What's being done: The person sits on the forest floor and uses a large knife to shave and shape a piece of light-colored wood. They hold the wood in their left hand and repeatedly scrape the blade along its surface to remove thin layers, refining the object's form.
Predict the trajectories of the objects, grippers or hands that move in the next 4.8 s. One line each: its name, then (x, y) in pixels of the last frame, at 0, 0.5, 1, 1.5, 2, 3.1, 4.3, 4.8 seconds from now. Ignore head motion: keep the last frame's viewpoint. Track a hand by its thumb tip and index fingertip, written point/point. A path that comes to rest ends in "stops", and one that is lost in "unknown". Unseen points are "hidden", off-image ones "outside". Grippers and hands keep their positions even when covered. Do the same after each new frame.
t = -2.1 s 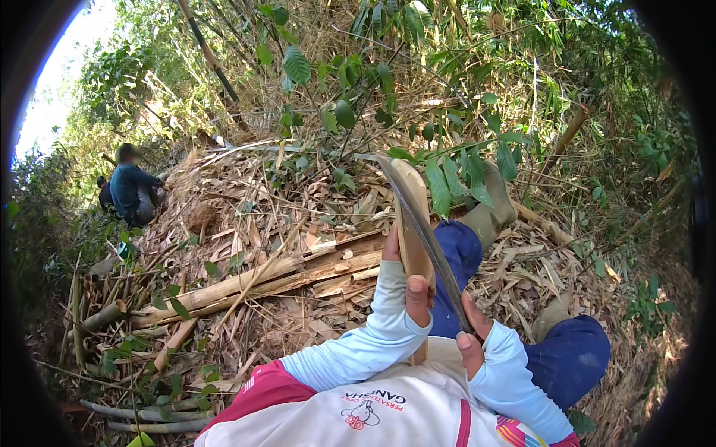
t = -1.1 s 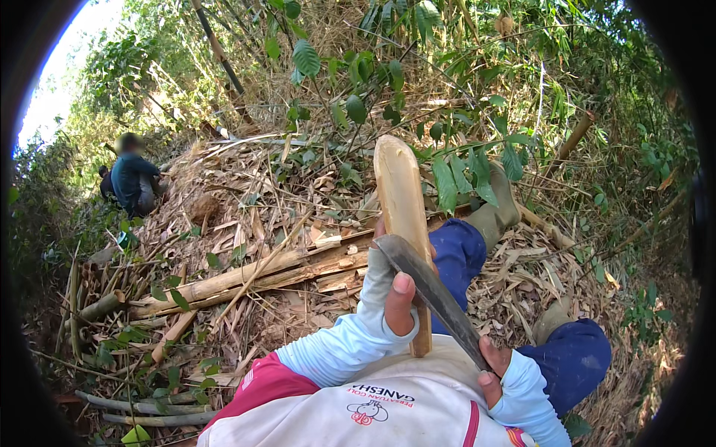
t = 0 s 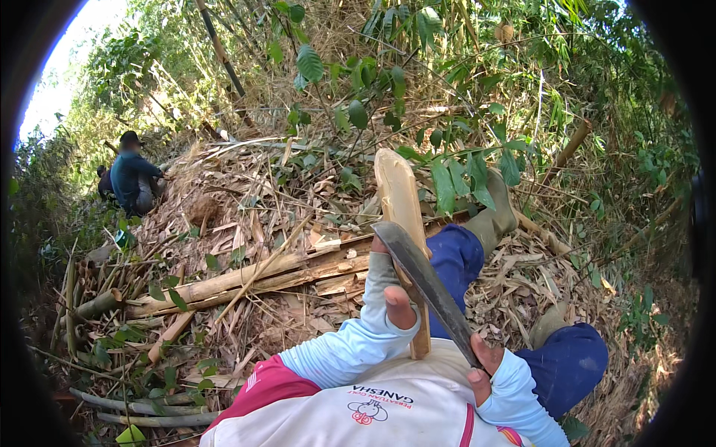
carved bamboo piece: (407, 227) (412, 247) (401, 252) (413, 247) (391, 242) (394, 251) (424, 237) (428, 237)
large knife: (439, 297) (445, 285) (435, 286) (509, 253) (500, 261) hidden (546, 269) (548, 267)
left hand: (383, 299)/(396, 232) (418, 292)/(390, 224) (413, 282)/(378, 227) (408, 302)/(400, 229) (375, 271)/(390, 226) (376, 188)/(398, 197) (433, 250)/(433, 230) (444, 258)/(434, 228)
right hand: (470, 366)/(475, 325) (475, 365)/(481, 327) (465, 360)/(468, 319) (507, 329)/(514, 286) (501, 337)/(510, 295) unknown

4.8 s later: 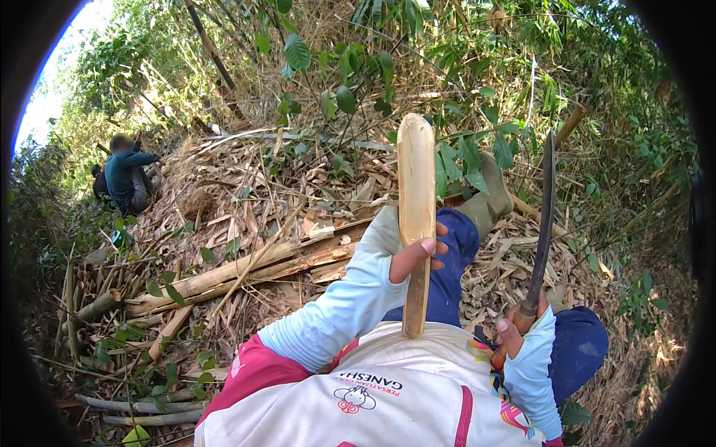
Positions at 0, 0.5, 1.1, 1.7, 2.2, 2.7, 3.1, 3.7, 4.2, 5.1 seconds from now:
carved bamboo piece: (417, 218) (422, 212) (432, 209) (434, 221) (434, 218) (431, 219) (447, 223) (461, 231) (451, 226) (446, 223)
large knife: (543, 248) (518, 258) (486, 295) (488, 300) (493, 287) (506, 297) (502, 303) (513, 303) (509, 294) (503, 298)
left hand: (434, 239)/(423, 209) (442, 238)/(418, 191) (457, 272)/(428, 186) (459, 303)/(432, 196) (458, 287)/(435, 206) (453, 300)/(429, 197) (451, 318)/(443, 207) (442, 305)/(451, 224) (448, 289)/(439, 232) (457, 300)/(443, 217)
right hand: (502, 319)/(534, 279) (507, 345)/(530, 297) (512, 365)/(521, 327) (514, 365)/(522, 326) (527, 353)/(530, 315) (540, 362)/(543, 325) (549, 362)/(547, 325) (566, 352)/(557, 315) (560, 348)/(553, 309) (545, 358)/(544, 322)

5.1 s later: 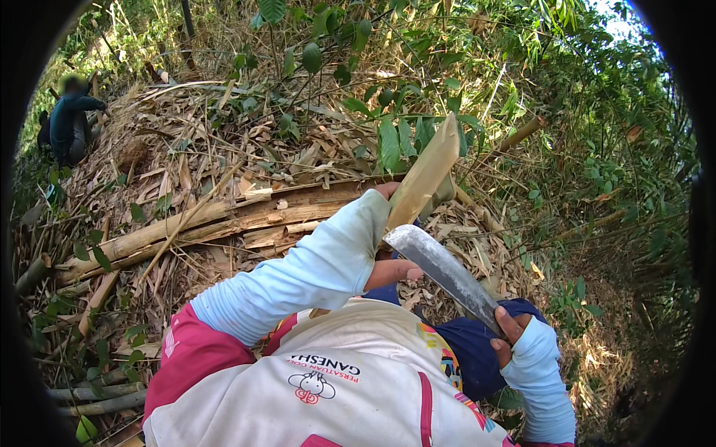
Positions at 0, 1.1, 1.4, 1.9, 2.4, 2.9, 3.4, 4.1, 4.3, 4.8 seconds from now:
carved bamboo piece: (413, 196) (411, 199) (411, 200) (405, 199) (410, 204) (404, 199) (410, 201) (403, 201) (399, 199) (388, 196)
large knife: (455, 280) (451, 280) (452, 276) (449, 279) (453, 276) (451, 277) (452, 278) (453, 273) (451, 268) (443, 268)
left hand: (419, 278)/(408, 190) (412, 278)/(404, 206) (412, 275)/(401, 217) (415, 280)/(402, 200) (411, 273)/(402, 221) (416, 268)/(405, 204) (411, 272)/(404, 208) (408, 263)/(399, 209) (413, 256)/(398, 204) (406, 251)/(388, 185)
right hand: (495, 343)/(498, 308) (493, 344)/(495, 308) (501, 338)/(498, 302) (494, 342)/(495, 306) (502, 340)/(499, 302) (498, 336)/(496, 300) (501, 335)/(498, 299) (495, 333)/(495, 295) (493, 329)/(492, 291) (485, 329)/(485, 293)

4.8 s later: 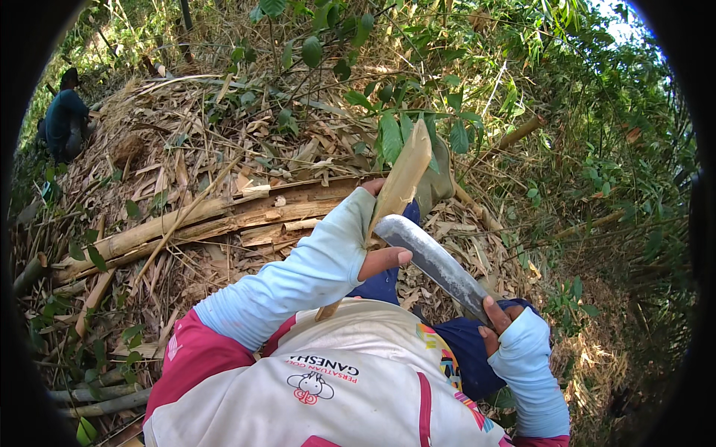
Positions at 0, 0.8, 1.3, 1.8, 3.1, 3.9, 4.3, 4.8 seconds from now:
carved bamboo piece: (393, 198) (401, 195) (398, 207) (386, 220) stops
large knife: (445, 270) (454, 261) (451, 266) (440, 287) (444, 272) (441, 281) (439, 277) (432, 287)
left hand: (410, 255)/(392, 185) (417, 250)/(402, 205) (401, 250)/(393, 214) (399, 272)/(389, 213) (406, 257)/(389, 224) (400, 271)/(387, 221) (397, 262)/(384, 220) (392, 278)/(388, 215)
right hand: (485, 332)/(487, 297) (492, 329)/(495, 290) (493, 326)/(490, 291) (484, 337)/(481, 304) (477, 331)/(478, 297) (478, 330)/(477, 300) (475, 327)/(474, 295) (470, 333)/(467, 303)

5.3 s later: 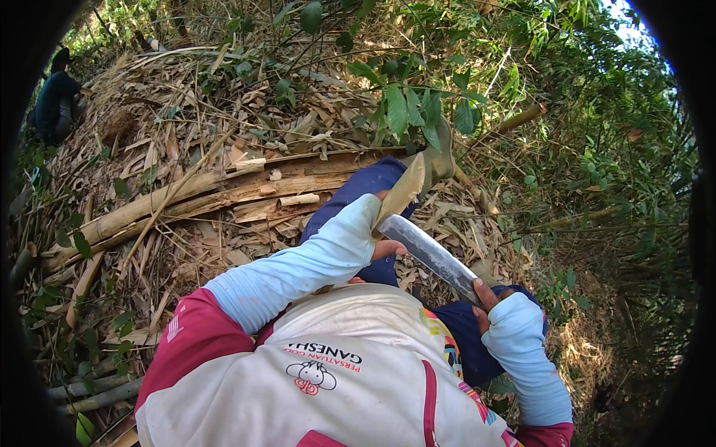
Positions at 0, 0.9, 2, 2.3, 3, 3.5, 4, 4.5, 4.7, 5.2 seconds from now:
left hand: (402, 254)/(396, 196) (401, 263)/(406, 198) (400, 252)/(392, 193) (406, 252)/(398, 193) (409, 250)/(394, 196) (412, 254)/(401, 200) (414, 253)/(400, 207) (418, 251)/(392, 210) (413, 237)/(386, 209) (411, 244)/(387, 213)
right hand: (479, 314)/(477, 283) (490, 312)/(485, 282) (480, 317)/(477, 286) (481, 314)/(480, 281) (482, 313)/(482, 281) (483, 315)/(482, 284) (499, 313)/(496, 279) (493, 312)/(492, 277) stops

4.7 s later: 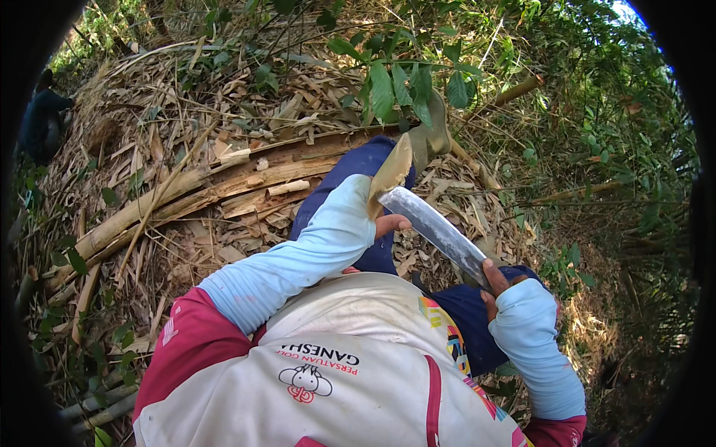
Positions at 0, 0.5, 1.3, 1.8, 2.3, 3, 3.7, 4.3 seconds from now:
carved bamboo piece: (386, 179) (389, 178) (395, 180) (394, 179) (396, 177) (369, 195) (414, 201) (416, 185)
large knife: (447, 238) (451, 238) (459, 236) (462, 233) (465, 232) (519, 174) (496, 142) (578, 155)
left hand: (407, 224)/(377, 194) (405, 232)/(378, 198) (419, 229)/(384, 200) (413, 224)/(382, 191) (421, 212)/(385, 191) (374, 221)/(367, 192) (393, 228)/(403, 200) (432, 212)/(419, 173)
right hand: (490, 298)/(490, 261) (493, 301)/(493, 264) (505, 297)/(503, 260) (504, 296)/(502, 260) (507, 296)/(508, 258) (483, 237)/(489, 218) (451, 193)/(465, 176) (546, 185)/(559, 172)

